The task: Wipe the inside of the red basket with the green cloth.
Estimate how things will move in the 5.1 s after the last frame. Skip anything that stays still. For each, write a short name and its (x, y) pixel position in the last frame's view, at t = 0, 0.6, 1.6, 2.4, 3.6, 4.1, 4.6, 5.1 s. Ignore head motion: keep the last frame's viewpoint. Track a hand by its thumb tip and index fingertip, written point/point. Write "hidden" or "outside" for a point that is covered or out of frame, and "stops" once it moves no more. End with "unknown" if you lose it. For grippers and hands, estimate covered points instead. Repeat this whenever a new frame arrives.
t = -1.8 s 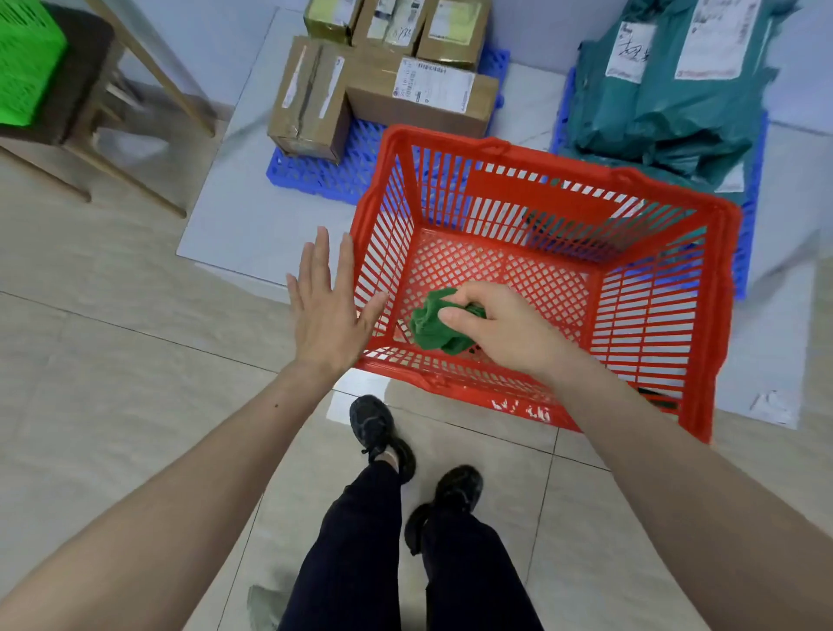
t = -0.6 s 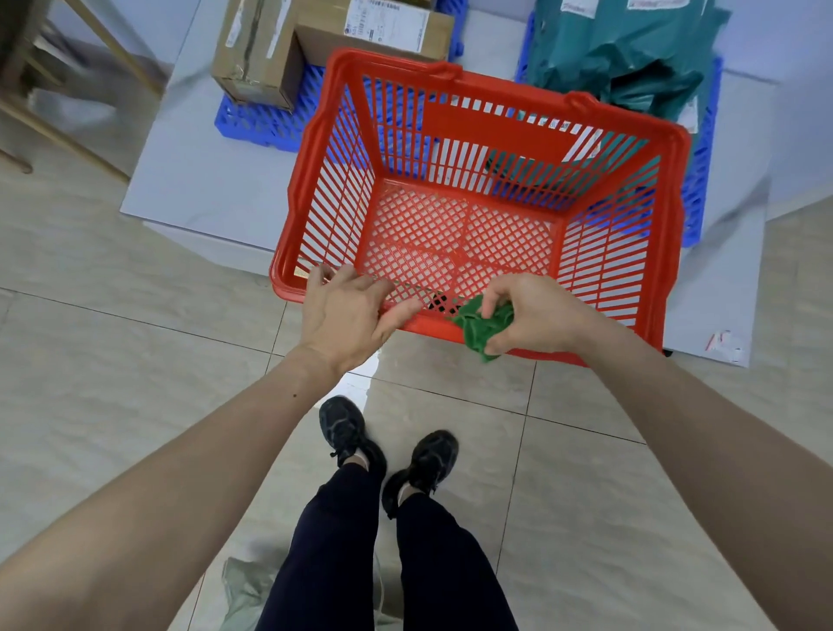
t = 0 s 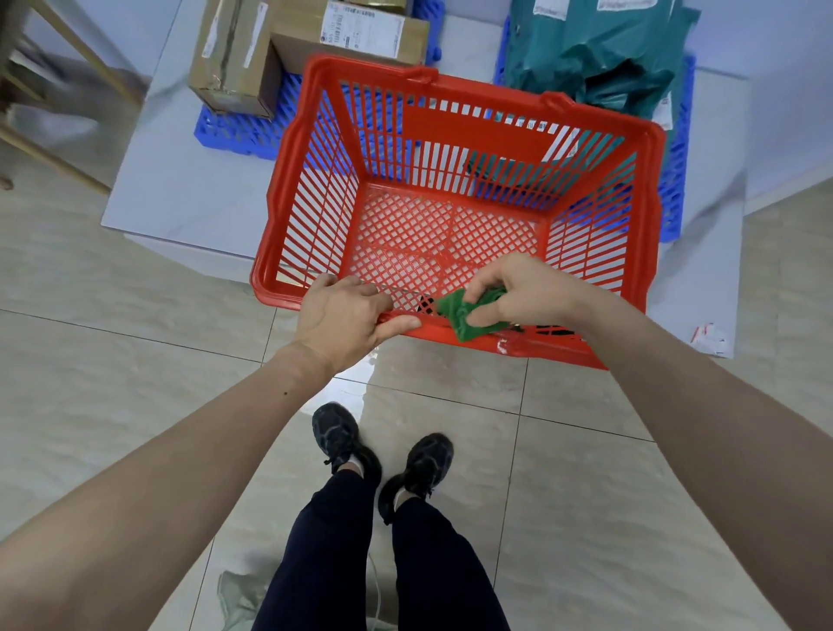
green cloth: (470, 314) (495, 332) (480, 324) (455, 330) (521, 424) (475, 364) (492, 386) (470, 345)
right hand: (469, 323)/(463, 311) (507, 352)/(499, 339) (472, 366)/(475, 340) (438, 382)/(461, 350) (546, 431)/(546, 389) (505, 378)/(502, 347) (538, 390)/(525, 368) (477, 302)/(487, 318)

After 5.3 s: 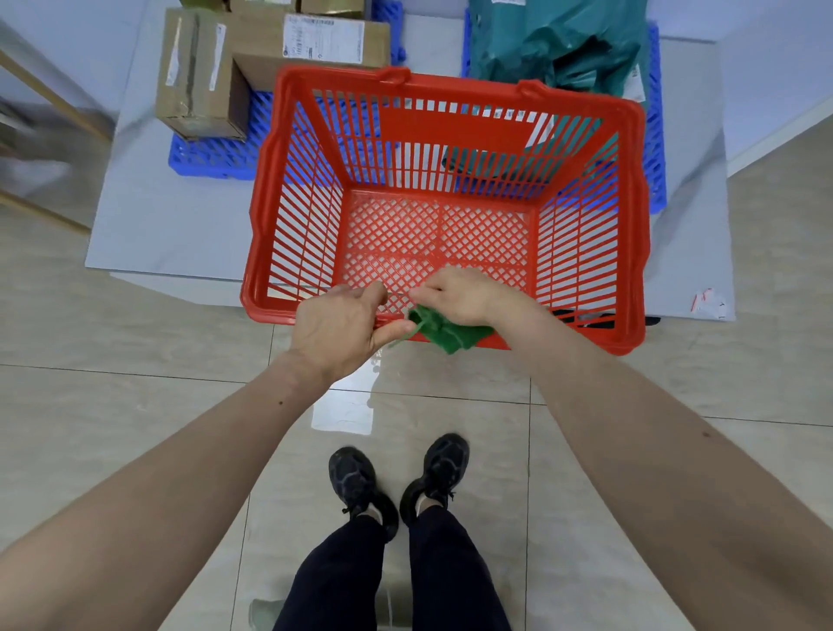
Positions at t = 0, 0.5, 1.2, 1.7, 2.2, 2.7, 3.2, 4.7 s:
green cloth: (450, 329) (518, 246) (487, 222) (361, 224) (414, 237) (439, 228) (482, 233) (399, 302)
left hand: (414, 323)/(376, 300) (416, 324)/(379, 280) (384, 105)/(383, 48) (385, 110)/(380, 53) (384, 110)/(380, 56) (386, 110)/(378, 57) (388, 113)/(379, 58) (393, 116)/(383, 59)
right hand: (415, 290)/(437, 317) (535, 203)/(540, 240) (458, 221)/(496, 215) (359, 254)/(350, 234) (390, 260)/(385, 232) (429, 250)/(432, 224) (475, 251)/(482, 224) (411, 310)/(393, 309)

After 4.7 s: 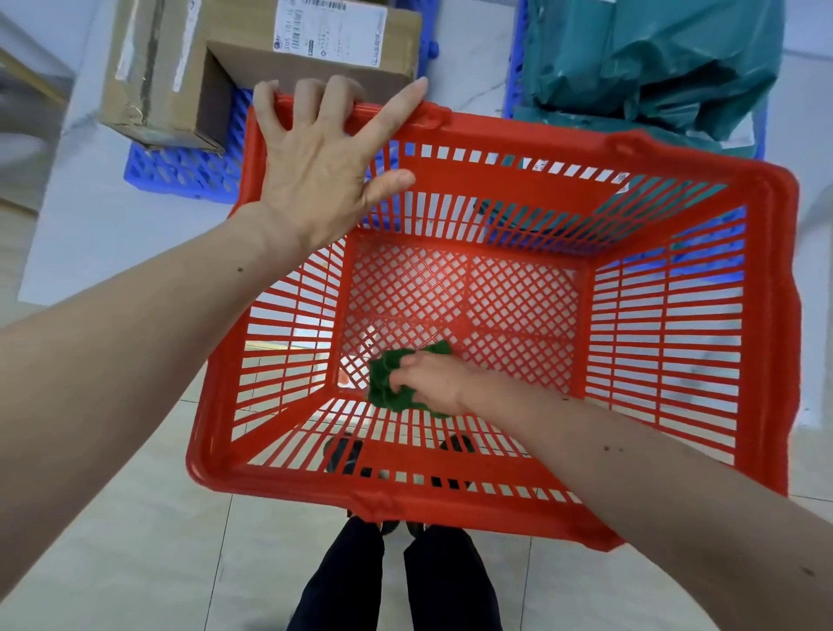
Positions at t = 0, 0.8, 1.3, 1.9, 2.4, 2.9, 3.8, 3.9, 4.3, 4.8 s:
red plastic basket: (495, 323) (478, 325) (487, 325) (490, 335) (444, 337) (157, 366) outside outside outside hidden
green cloth: (404, 379) (587, 290) (734, 306) (749, 312) (799, 253) outside hidden hidden hidden hidden
left hand: (415, 168)/(406, 80) (411, 159)/(414, 69) (415, 164)/(411, 63) (266, 278)/(201, 200) (99, 259)/(52, 212) outside unknown
right hand: (417, 392)/(394, 387) (616, 254)/(575, 249) (730, 300)/(759, 281) (747, 306)/(794, 302) (800, 245)/outside outside unknown

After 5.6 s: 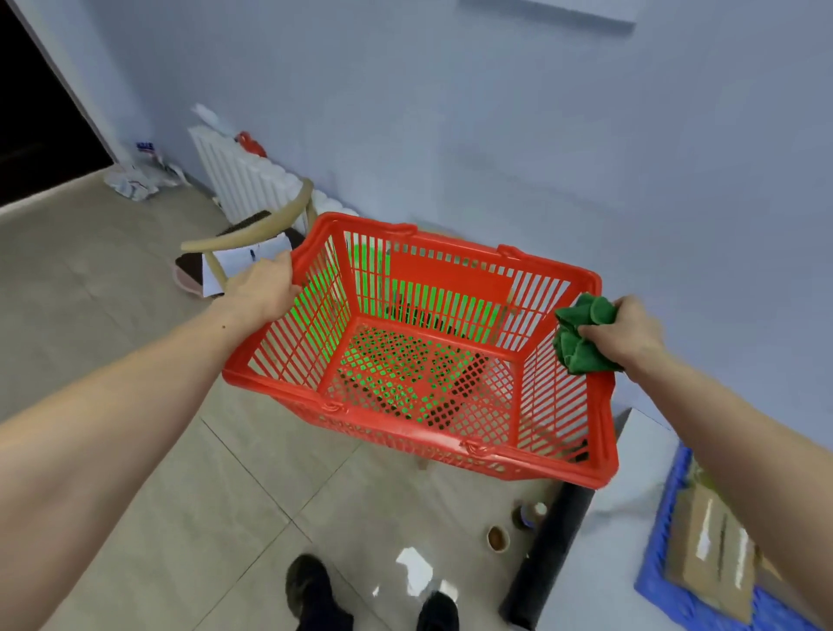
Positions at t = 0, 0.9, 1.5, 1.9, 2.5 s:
red plastic basket: (426, 354) (387, 268) (386, 268) (388, 296) (390, 314)
green cloth: (586, 333) (499, 279) (485, 288) (478, 319) (471, 332)
left hand: (300, 286)/(281, 264) (310, 210)/(305, 198) (329, 218)/(326, 206) (333, 253)/(335, 243) (331, 275)/(329, 269)
right hand: (581, 328)/(604, 317) (496, 274)/(521, 272) (483, 284)/(506, 286) (479, 314)/(490, 324) (477, 325)/(477, 334)

